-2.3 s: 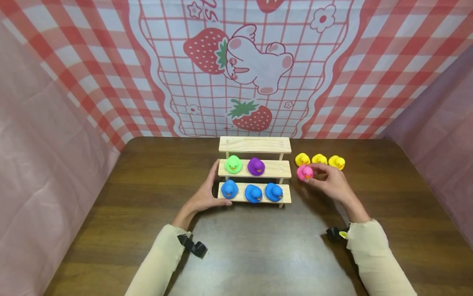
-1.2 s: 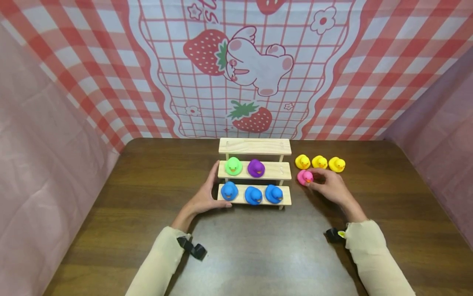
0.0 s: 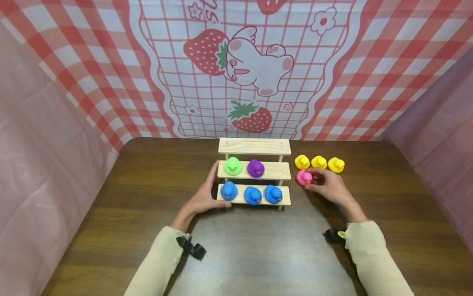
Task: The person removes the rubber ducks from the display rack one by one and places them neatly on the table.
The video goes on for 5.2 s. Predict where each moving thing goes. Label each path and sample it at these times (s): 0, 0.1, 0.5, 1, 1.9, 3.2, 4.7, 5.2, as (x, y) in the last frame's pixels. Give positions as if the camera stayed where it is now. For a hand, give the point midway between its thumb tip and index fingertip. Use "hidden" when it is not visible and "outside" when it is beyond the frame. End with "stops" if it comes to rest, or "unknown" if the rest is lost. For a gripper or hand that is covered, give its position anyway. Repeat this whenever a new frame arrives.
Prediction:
purple rubber duck: (256, 169) (256, 169) (256, 169) (256, 169) (256, 169) (256, 168) (264, 163) (276, 159)
right hand: (312, 179) (313, 178) (316, 172) (311, 168) (275, 168) (263, 169) (272, 164) (285, 160)

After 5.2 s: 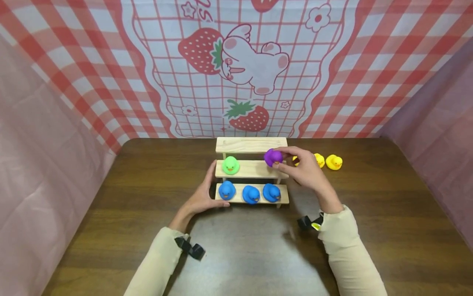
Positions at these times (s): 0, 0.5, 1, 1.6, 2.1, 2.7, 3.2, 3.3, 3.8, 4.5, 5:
purple rubber duck: (273, 158) (291, 158) (305, 159) (315, 162) (319, 169) (321, 174) (320, 177) stops
right hand: (282, 158) (298, 158) (313, 159) (322, 163) (327, 168) (328, 172) stops

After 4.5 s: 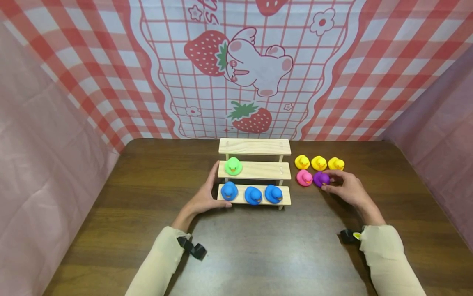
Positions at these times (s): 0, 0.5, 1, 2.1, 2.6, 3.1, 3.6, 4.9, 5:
right hand: (329, 180) (330, 177) (327, 168) (269, 159) (251, 161) (243, 164) (240, 166) (242, 166) (244, 166)

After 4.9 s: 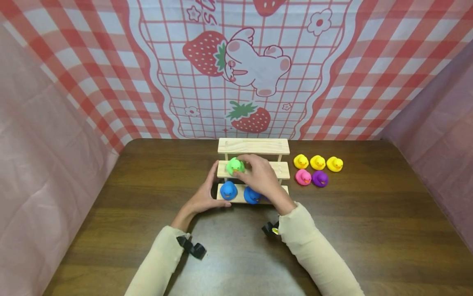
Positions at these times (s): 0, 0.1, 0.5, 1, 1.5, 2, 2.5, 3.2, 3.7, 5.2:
green rubber duck: (235, 166) (237, 166) (245, 166) (258, 167) (275, 167) (296, 167) (315, 165) (332, 168) (338, 173) (336, 177)
right hand: (241, 166) (243, 166) (252, 166) (265, 168) (283, 167) (304, 168) (322, 166) (339, 168) (346, 173) (343, 177)

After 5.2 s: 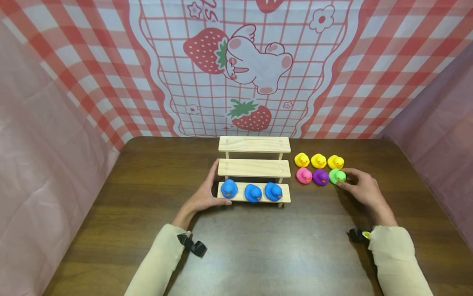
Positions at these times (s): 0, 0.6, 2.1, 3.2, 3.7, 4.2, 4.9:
right hand: (345, 176) (348, 175) (298, 183) (283, 192) (281, 193) (281, 192) (285, 191)

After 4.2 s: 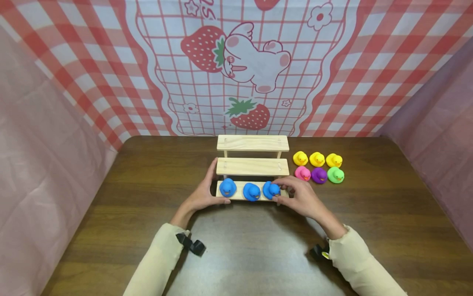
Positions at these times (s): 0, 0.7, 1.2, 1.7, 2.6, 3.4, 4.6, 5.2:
blue rubber duck: (271, 190) (275, 189) (289, 183) (302, 185) (304, 191) stops
right hand: (279, 191) (283, 190) (297, 184) (309, 187) (312, 192) (313, 192) (317, 191) (303, 185)

